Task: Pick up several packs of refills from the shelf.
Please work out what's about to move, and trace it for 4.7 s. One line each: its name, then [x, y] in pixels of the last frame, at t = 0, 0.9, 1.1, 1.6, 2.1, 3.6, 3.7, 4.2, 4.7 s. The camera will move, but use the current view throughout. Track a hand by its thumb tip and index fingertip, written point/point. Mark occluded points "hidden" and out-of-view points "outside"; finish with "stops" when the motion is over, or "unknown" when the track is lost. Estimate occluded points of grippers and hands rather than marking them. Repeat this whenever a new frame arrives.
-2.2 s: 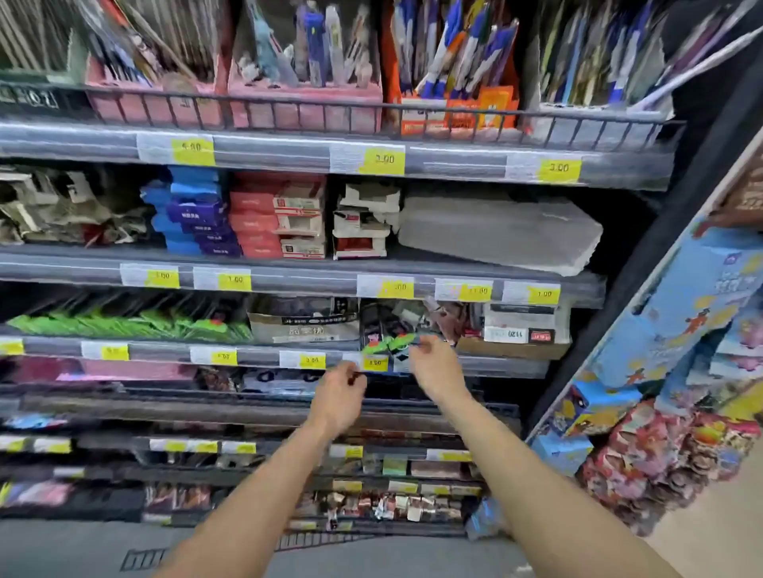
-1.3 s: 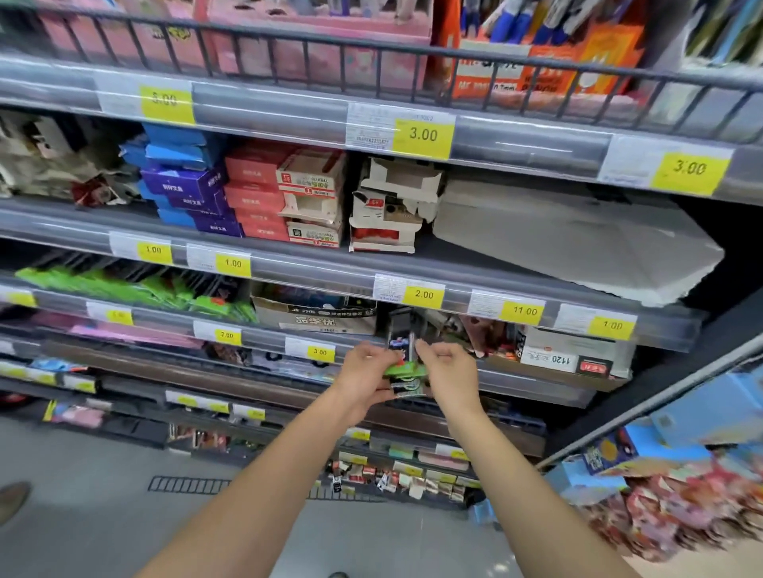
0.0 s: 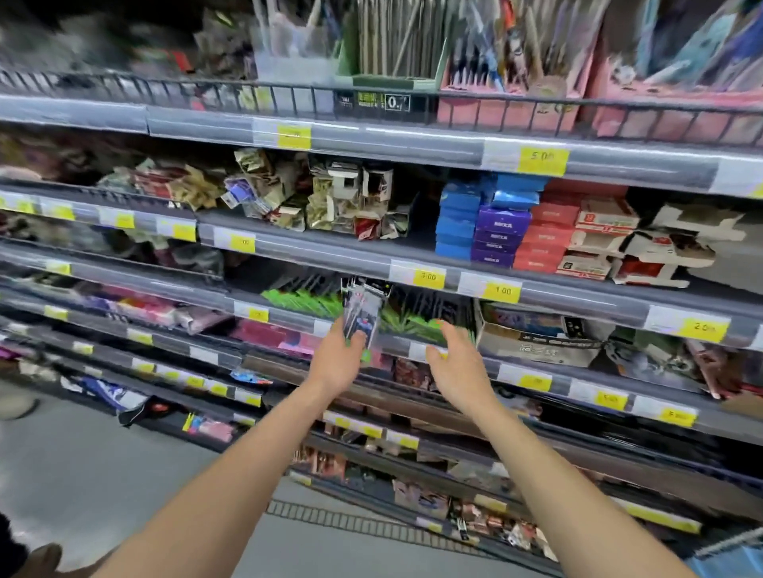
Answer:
left hand: [357, 332]/[350, 321] [306, 277]/[287, 276] [311, 280]/[299, 285] [331, 287]/[319, 283] [336, 309]/[329, 297] [322, 317]/[336, 326] [322, 315]/[336, 326] [334, 303]/[346, 315] [325, 305]/[342, 320]
right hand: [429, 345]/[437, 319] [415, 317]/[436, 316] [423, 318]/[443, 330] [421, 314]/[445, 328] [414, 322]/[443, 318] [378, 300]/[370, 319] [374, 304]/[374, 316] [356, 320]/[362, 326] [324, 349]/[323, 340]

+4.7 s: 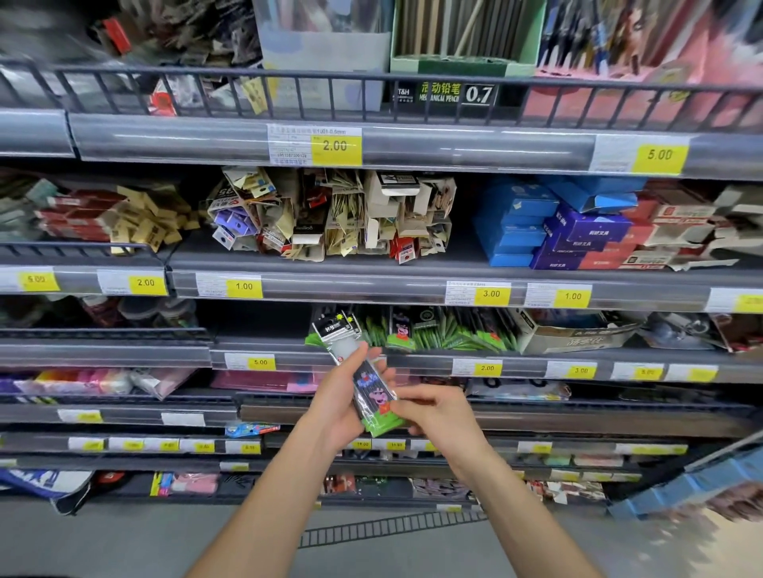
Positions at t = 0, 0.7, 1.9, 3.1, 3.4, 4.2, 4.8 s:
bunch of green-edged refill packs: [360, 374] [341, 381] [352, 373] [390, 364] [386, 364] [386, 390] [429, 386]
left hand: [370, 346]/[386, 355] [357, 357]/[362, 362] [375, 366]/[372, 353] [402, 339]/[414, 357] [384, 334]/[413, 355] [409, 389]/[418, 387] [443, 379]/[459, 377]
right hand: [392, 403]/[387, 393] [401, 356]/[400, 360] [426, 361]/[428, 360] [445, 370]/[445, 361] [408, 405]/[406, 395] [500, 361]/[488, 377] [488, 342]/[483, 349]

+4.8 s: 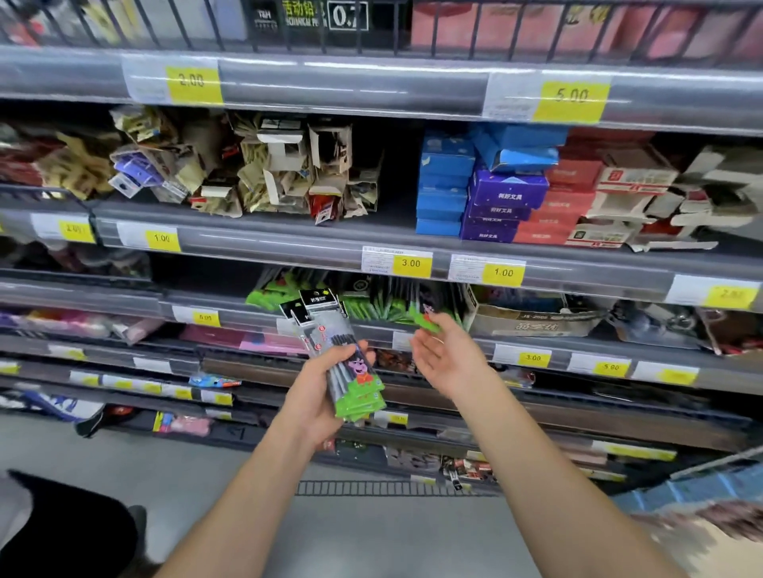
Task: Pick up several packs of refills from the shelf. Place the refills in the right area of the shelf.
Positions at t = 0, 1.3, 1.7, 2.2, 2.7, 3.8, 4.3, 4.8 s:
bunch of green-edged refill packs: [337, 355] [376, 349] [487, 383] outside outside outside outside outside
cartoon pig refill pack: [422, 305] [391, 347] [505, 385] outside outside outside outside outside
left hand: [356, 349]/[369, 348] [404, 349]/[402, 340] [508, 404]/[514, 394] outside outside outside outside outside
right hand: [421, 316]/[417, 324] [395, 377]/[401, 402] [512, 439]/[521, 477] outside outside outside outside outside

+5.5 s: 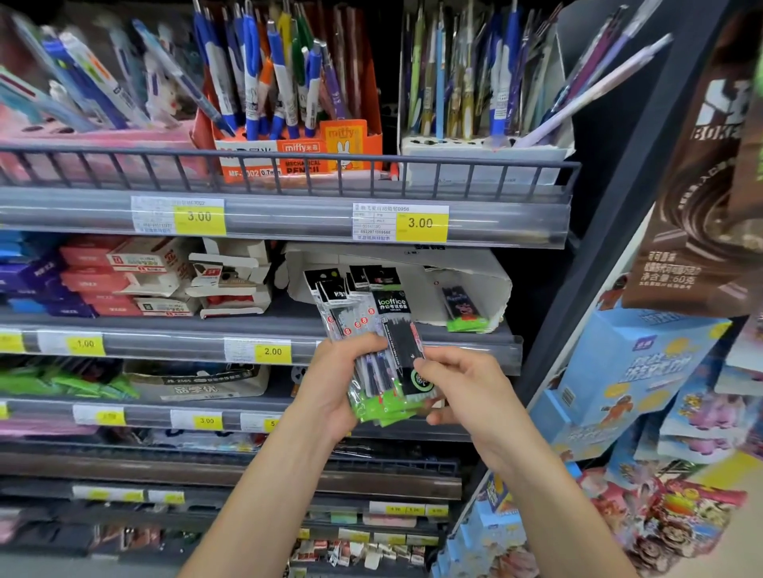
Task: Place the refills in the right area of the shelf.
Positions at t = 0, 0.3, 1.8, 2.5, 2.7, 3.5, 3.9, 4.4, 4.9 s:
bunch of green-edged refill packs: [365, 346] [353, 342] [347, 340] [320, 327] [317, 325] [315, 333] [315, 331] [314, 337] [300, 344]
black ipoffice refill pack: [401, 334] [427, 315] [422, 298] stops
cartoon pig refill pack: hidden [370, 342] [377, 333] [350, 329] [358, 328] [381, 288] [362, 289] [362, 289] hidden
cartoon pig refill pack: hidden hidden hidden hidden hidden [329, 343] [337, 332] [340, 340] [363, 291]
left hand: [389, 348]/[396, 341] [388, 335]/[389, 334] [359, 344]/[370, 337] [343, 317]/[334, 314] [339, 314]/[341, 315] [329, 321]/[335, 327] [319, 326]/[333, 328] [320, 334]/[331, 330] [314, 335]/[325, 331]
right hand: [414, 358]/[411, 355] [440, 328]/[433, 340] [388, 348]/[387, 334] [362, 346]/[370, 329] [368, 340]/[377, 324] [371, 306]/[389, 314] [350, 310]/[340, 315] [353, 341]/[349, 327] [369, 289]/[376, 292]

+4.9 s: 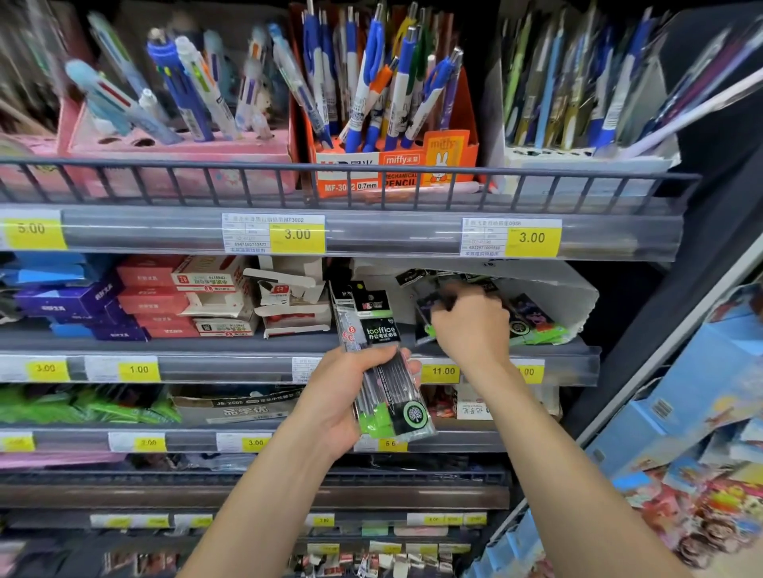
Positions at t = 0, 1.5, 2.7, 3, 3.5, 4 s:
bunch of green-edged refill packs: [381, 364] [386, 353] [356, 376] [356, 374] [359, 372] [374, 354]
black ipoffice refill pack: [393, 364] [402, 356] [389, 304] [387, 299] [397, 299] [403, 305]
left hand: [398, 354]/[405, 349] [395, 359]/[409, 349] [369, 344]/[385, 355] [367, 342]/[386, 352] [365, 339]/[386, 349] [375, 331]/[392, 341]
right hand: [440, 303]/[443, 304] [416, 322]/[410, 317] [399, 306]/[404, 302] [386, 313]/[395, 298] [381, 310]/[396, 300] [383, 377]/[386, 344]

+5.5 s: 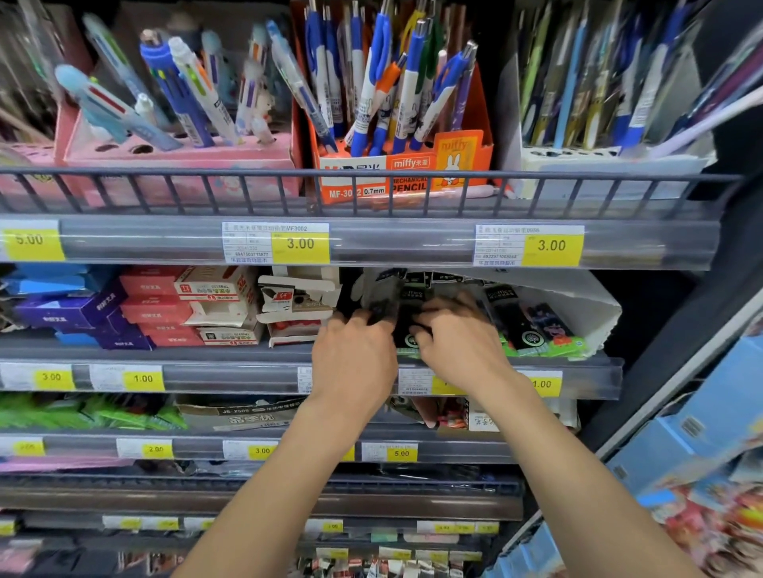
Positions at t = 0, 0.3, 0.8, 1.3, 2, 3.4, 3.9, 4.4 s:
cartoon pig refill pack: [479, 317] [479, 317] [479, 317] [479, 317] [479, 317] [479, 317] [483, 302] [485, 312]
black ipoffice refill pack: [411, 315] [411, 315] [411, 315] [422, 300] [416, 302] [421, 316] stops
left hand: [379, 333]/[383, 320] [395, 329]/[387, 328] [410, 329]/[382, 343] [429, 334]/[420, 314] [429, 334]/[424, 333] [429, 363]/[406, 335] [409, 351]/[388, 340] [393, 368]/[384, 339]
right hand: [413, 328]/[408, 322] [418, 327]/[411, 324] [425, 327]/[417, 330] [461, 327]/[459, 327] [482, 339]/[490, 356] [496, 351]/[489, 342] [461, 344]/[463, 335] [431, 361]/[429, 335]

